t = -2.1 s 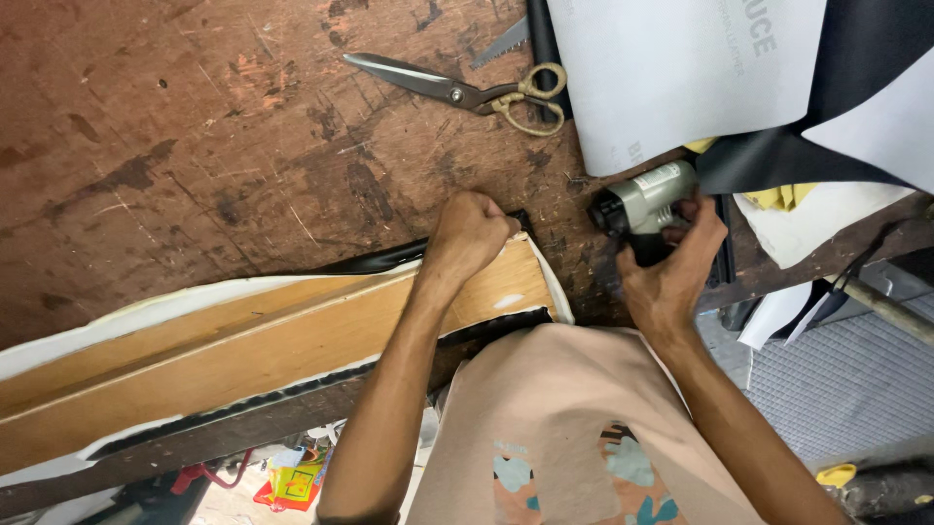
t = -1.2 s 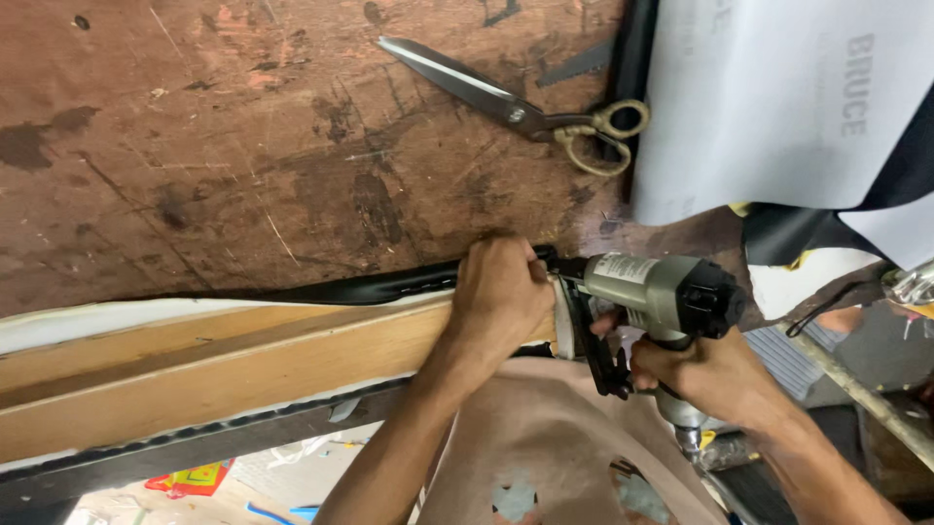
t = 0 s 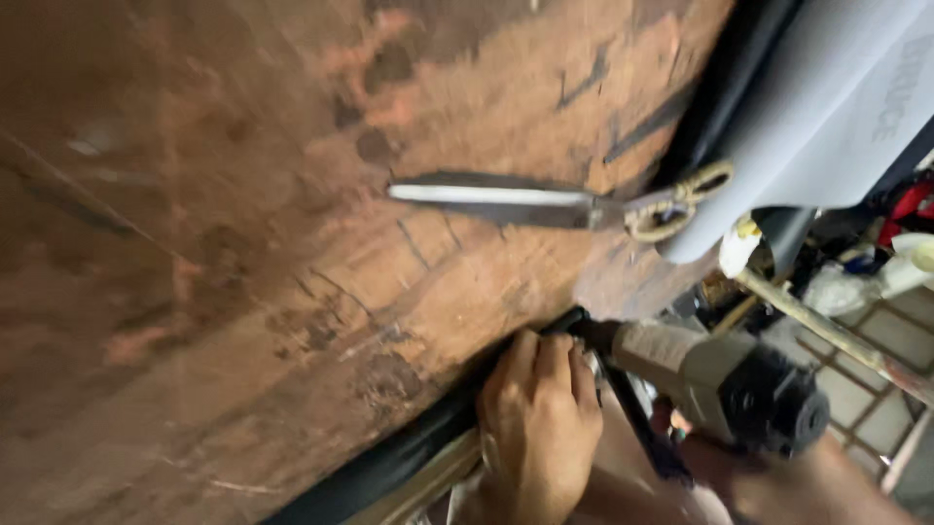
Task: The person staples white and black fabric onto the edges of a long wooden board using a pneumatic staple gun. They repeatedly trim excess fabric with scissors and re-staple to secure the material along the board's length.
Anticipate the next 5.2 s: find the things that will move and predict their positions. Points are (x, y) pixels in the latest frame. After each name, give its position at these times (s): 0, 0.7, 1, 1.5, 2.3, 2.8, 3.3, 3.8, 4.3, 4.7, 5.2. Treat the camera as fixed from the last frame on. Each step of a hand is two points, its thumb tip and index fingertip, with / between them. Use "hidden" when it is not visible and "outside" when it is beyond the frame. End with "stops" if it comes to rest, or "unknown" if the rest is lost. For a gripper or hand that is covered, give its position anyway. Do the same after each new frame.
pneumatic staple gun: (708, 386) (816, 419) (780, 392) (740, 378) (767, 453) stops
large brass-handled scissors: (591, 213) (591, 213) (591, 213) (591, 213) (548, 238) (636, 268) (790, 359) (773, 323) (770, 320) (766, 318) (762, 321)
long wooden board with black and white fabric: (401, 474) outside outside outside outside outside outside outside outside outside outside
left hand: (582, 342)/(569, 353) (633, 407)/(626, 385) (598, 385)/(601, 373) (596, 388)/(617, 371) (626, 405)/(637, 381) (619, 394)/(630, 375) (627, 391)/(632, 371) (615, 382)/(622, 369) (621, 390)/(628, 375) stops
right hand: (702, 443)/(669, 407) (793, 460)/(807, 403) (769, 438)/(817, 345) (697, 400)/(788, 346) (605, 303)/(630, 241) (740, 370)/(693, 309) (723, 430)/(720, 402) (683, 398)/(705, 374) (685, 386)/(695, 355) (669, 390)/(693, 363) (656, 390)/(673, 370)

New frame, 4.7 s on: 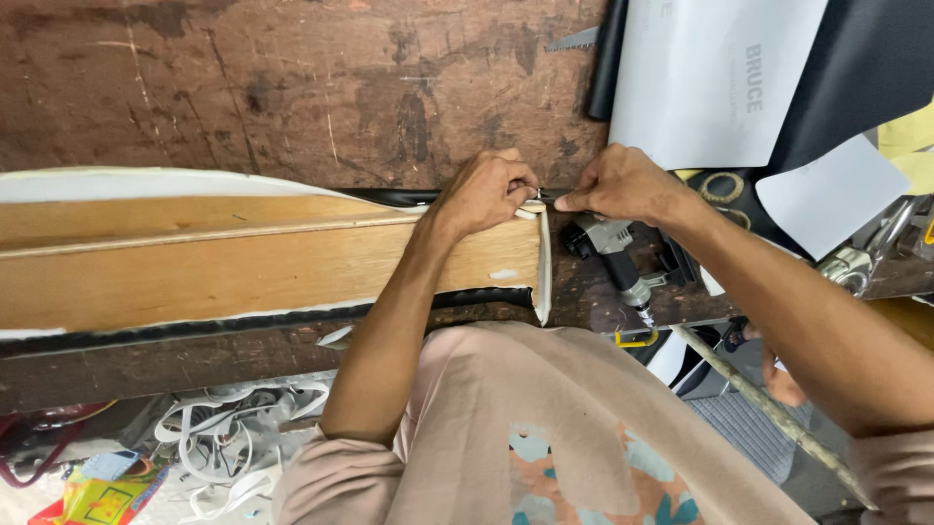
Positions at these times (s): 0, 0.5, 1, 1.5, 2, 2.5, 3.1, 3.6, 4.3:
large brass-handled scissors: (654, 201) (647, 199) (649, 203) (648, 208) (633, 207) (645, 202) (644, 174) (524, 71) (552, 75)
long wooden board with black and white fabric: (248, 258) (257, 259) (267, 258) (275, 257) (284, 258) (283, 257) (287, 268) (249, 277) (251, 284)
small trimmed fabric scrap: hidden hidden hidden hidden hidden (527, 191) (467, 89) (445, 44) (445, 44)
left hand: (525, 192)/(533, 190) (524, 194)/(532, 192) (523, 191)/(529, 192) (530, 196)/(531, 191) (534, 195)/(532, 193) (528, 193)/(528, 190) (465, 141)/(441, 115) (557, 216)/(536, 229) (555, 210)/(537, 219)
right hand: (562, 210)/(588, 207) (551, 205)/(571, 208) (553, 204)/(571, 210) (553, 214)/(578, 220) (551, 215)/(571, 213) (547, 206)/(569, 209) (567, 156)/(567, 159) (500, 56)/(487, 7) (617, 265)/(661, 220)

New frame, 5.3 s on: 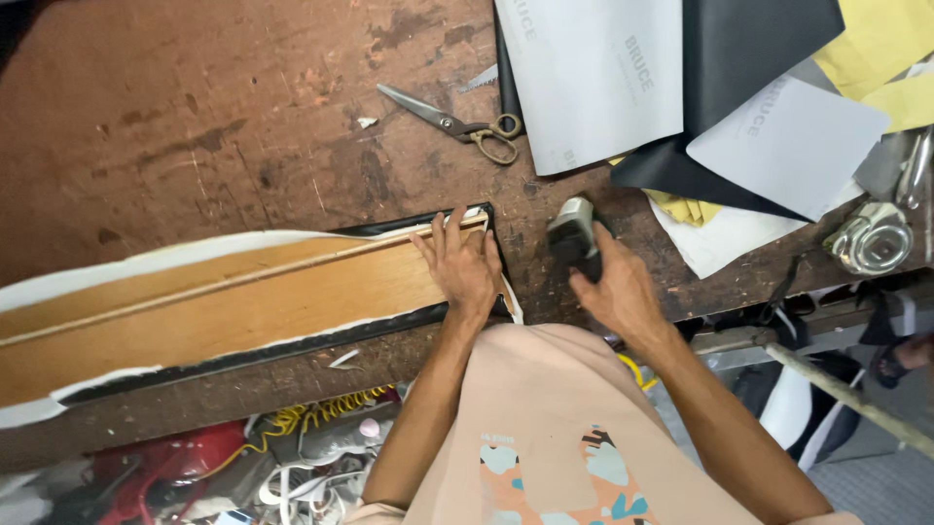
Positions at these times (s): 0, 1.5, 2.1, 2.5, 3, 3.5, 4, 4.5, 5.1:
pneumatic staple gun: (576, 238) (542, 235) (540, 233) (537, 243) (527, 232) (519, 231) (540, 237) (565, 189) (572, 197)
long wooden board with black and white fabric: (241, 299) (249, 285) (261, 281) (256, 281) (268, 271) (285, 266) (273, 277) (244, 281) (126, 430)
left hand: (490, 240)/(483, 237) (482, 239)/(477, 239) (491, 250)/(475, 247) (482, 242)/(477, 244) (484, 241)/(480, 247) (494, 250)/(488, 252) (496, 249)/(487, 238) (511, 259)/(496, 264) (448, 369)/(410, 389)
right hand: (579, 275)/(593, 231) (544, 281)/(528, 249) (541, 280)/(523, 252) (540, 283)/(527, 253) (534, 275)/(520, 252) (516, 277)/(503, 252) (542, 287)/(536, 256) (559, 234)/(588, 178) (462, 298)/(452, 185)

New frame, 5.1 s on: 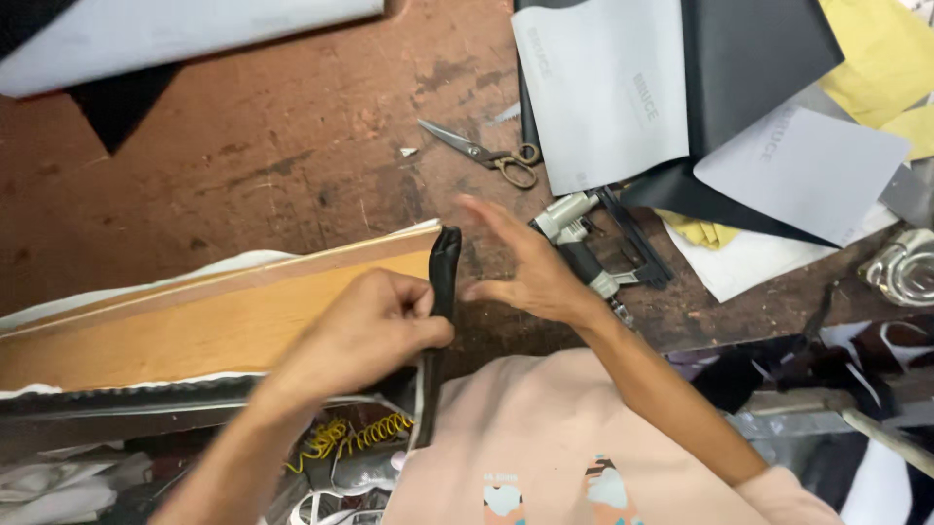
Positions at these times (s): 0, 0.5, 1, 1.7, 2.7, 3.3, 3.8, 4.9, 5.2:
long wooden board with black and white fabric: (212, 328) (156, 293) (181, 285) (169, 290) (216, 330) (225, 316) (234, 316) (277, 303) (285, 302)
left hand: (442, 337)/(410, 346) (383, 181)/(383, 118) (419, 144)/(412, 112) (432, 155)/(406, 158) (516, 355)/(498, 351) (520, 303)/(503, 323) (521, 294)/(502, 300) (528, 279)/(518, 296) (457, 274)/(452, 283)
right hand: (469, 299)/(469, 206) (444, 270)/(450, 215) (477, 259)/(463, 225) (499, 240)/(469, 232) (482, 203)/(469, 197) (473, 211)/(458, 202) (490, 210)/(469, 215) (521, 327)/(535, 345) (523, 332)/(552, 350)

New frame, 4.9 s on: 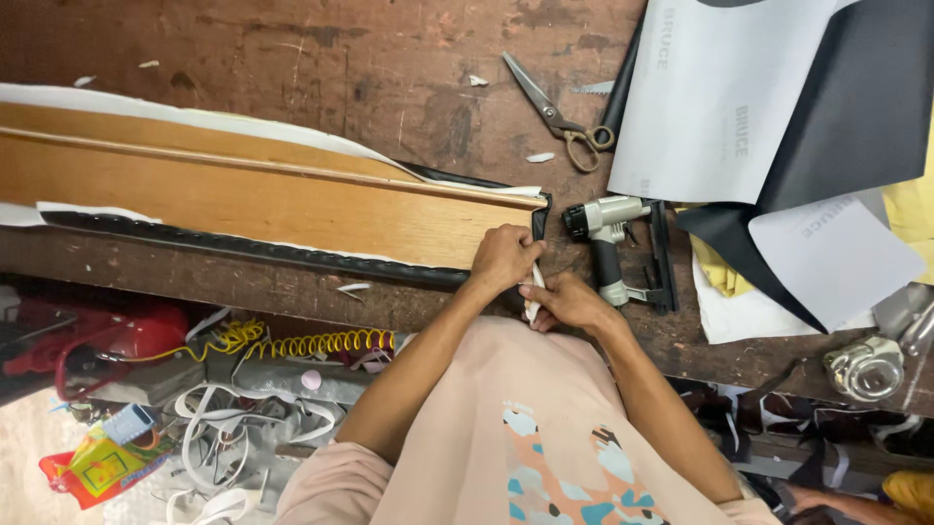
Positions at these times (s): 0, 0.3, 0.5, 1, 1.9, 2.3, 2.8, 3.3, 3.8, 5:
long wooden board with black and white fabric: (263, 190) (271, 191) (271, 191) (280, 193) (223, 222) (233, 221) (243, 208) (239, 246) (236, 223) (272, 190)
left hand: (545, 243)/(528, 256) (472, 217)/(464, 224) (451, 215)/(443, 221) (445, 220)/(437, 225) (518, 277)/(519, 253) (518, 255)/(518, 239) (512, 273)/(514, 252) (483, 347)/(468, 306) (456, 300)/(466, 286) (500, 283)/(487, 253)
right hand: (523, 288)/(530, 308) (521, 293)/(541, 317) (520, 300)/(540, 317) (523, 307)/(538, 320) (543, 279)/(561, 248) (566, 262)/(580, 259) (566, 275)/(569, 278) (517, 359)/(558, 351) (524, 350)/(546, 343) (525, 296)/(527, 318)

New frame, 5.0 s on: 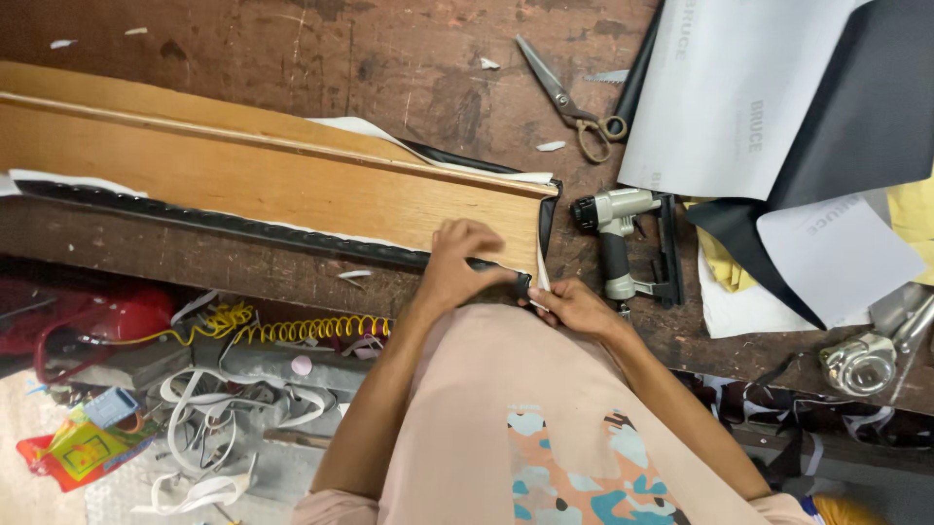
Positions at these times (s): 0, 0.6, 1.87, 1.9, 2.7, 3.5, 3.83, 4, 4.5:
pneumatic staple gun: (617, 220) (617, 220) (617, 220) (617, 220) (617, 220) (617, 220) (617, 220) (617, 220) (613, 248)
long wooden board with black and white fabric: (270, 175) (280, 165) (277, 157) (279, 159) stops
left hand: (509, 279)/(497, 249) (452, 173)/(442, 170) (532, 286)/(539, 261) (534, 285)/(541, 261) (534, 276)/(539, 266) (535, 270)/(537, 266) (531, 266)/(532, 264) (526, 264)/(531, 263) (525, 262)/(530, 260)
right hand: (531, 292)/(531, 313) (535, 278)/(540, 303) (547, 274)/(541, 292) (546, 275)/(540, 292) (536, 285)/(544, 279) (530, 281)/(541, 277) (541, 286)/(547, 281) (585, 269)/(616, 247) (594, 284)/(640, 243)

